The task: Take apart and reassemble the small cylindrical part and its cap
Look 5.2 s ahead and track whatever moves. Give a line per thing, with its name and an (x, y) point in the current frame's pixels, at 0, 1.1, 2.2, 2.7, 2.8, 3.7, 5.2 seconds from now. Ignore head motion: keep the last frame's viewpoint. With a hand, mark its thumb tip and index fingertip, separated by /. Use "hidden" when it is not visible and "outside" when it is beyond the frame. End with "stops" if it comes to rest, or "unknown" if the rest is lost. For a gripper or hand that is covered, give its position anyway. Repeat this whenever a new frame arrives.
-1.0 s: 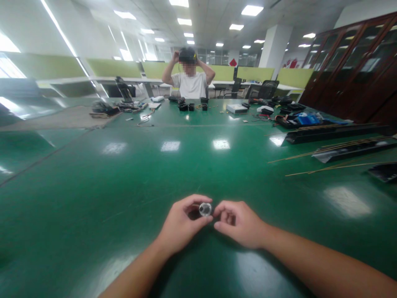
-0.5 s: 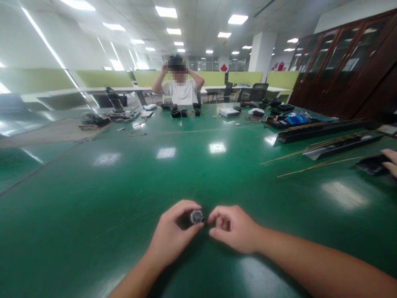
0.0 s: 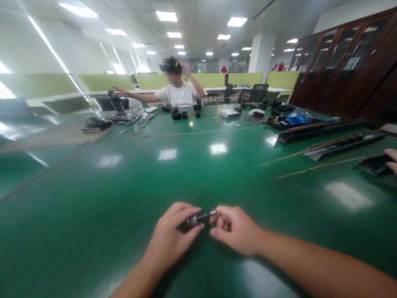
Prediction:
black and silver cylindrical part: (192, 221) (199, 224) (201, 225) (202, 226) (201, 226) (199, 225) (193, 219)
small dark coil spring: (204, 217) (212, 222) (214, 223) (215, 223) (215, 223) (215, 222) (218, 216)
left hand: (200, 223)/(202, 212) (202, 226)/(204, 220) (204, 229)/(207, 221) (203, 228)/(206, 221) (203, 228)/(206, 220) (203, 227)/(205, 219) (197, 223)/(198, 214)
right hand: (212, 235)/(212, 228) (213, 232)/(209, 216) (212, 232)/(209, 226) (212, 231)/(210, 226) (212, 232)/(210, 226) (212, 230)/(211, 224) (214, 223)/(216, 219)

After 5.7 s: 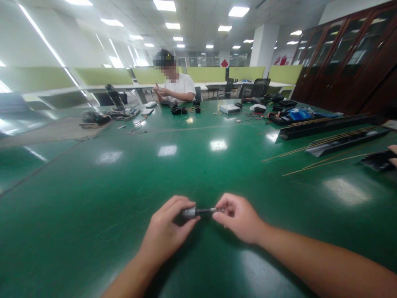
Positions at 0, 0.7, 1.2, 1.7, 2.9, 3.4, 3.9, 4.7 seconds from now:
right hand: (214, 217)/(217, 212) (212, 220)/(214, 214) (211, 222)/(213, 217) (210, 224)/(211, 220) (208, 228)/(207, 222) (208, 228)/(207, 222) (210, 230)/(209, 224) (214, 231)/(223, 227)

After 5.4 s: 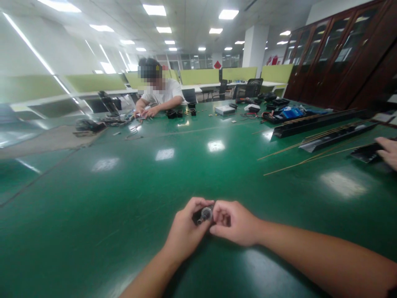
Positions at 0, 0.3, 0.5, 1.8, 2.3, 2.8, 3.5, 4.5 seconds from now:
black and silver cylindrical part: (205, 214) (205, 209) (205, 208) (194, 208) (199, 209) (201, 212) (208, 214) (208, 218)
small dark coil spring: hidden hidden hidden (203, 203) (210, 206) (212, 210) (220, 212) (221, 215)
left hand: (211, 218)/(209, 207) (212, 216)/(208, 205) (212, 217)/(207, 207) (201, 210)/(199, 201) (202, 214)/(203, 204) (203, 215)/(208, 206) (210, 220)/(212, 205) (212, 223)/(212, 213)

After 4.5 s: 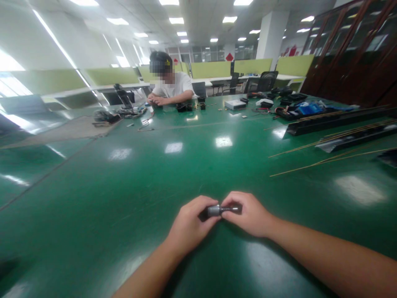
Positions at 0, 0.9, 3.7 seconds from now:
left hand: (218, 216)/(219, 207) (213, 213)/(215, 204) (218, 219)/(229, 206)

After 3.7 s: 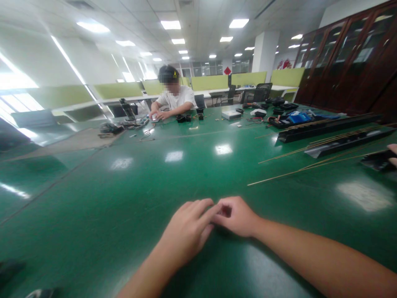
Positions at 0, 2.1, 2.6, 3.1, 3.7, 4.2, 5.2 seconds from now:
black and silver cylindrical part: hidden hidden hidden (149, 216) (205, 212) stops
right hand: (214, 219)/(218, 220) (211, 229)/(215, 225) (211, 227)/(215, 226) (211, 227)/(215, 225) (214, 226)/(217, 225) stops

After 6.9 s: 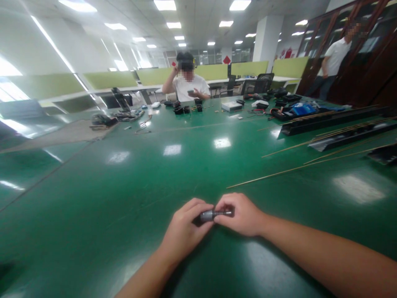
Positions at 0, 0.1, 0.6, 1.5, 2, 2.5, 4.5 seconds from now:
black and silver cylindrical part: (207, 216) (207, 215) (206, 215) (201, 213) (199, 210) (196, 208) hidden
left hand: (211, 219)/(215, 211) (211, 219)/(214, 211) (211, 218)/(214, 210) (206, 215)/(209, 206) (204, 213)/(206, 204) (201, 212)/(203, 202) (174, 224)/(174, 212)

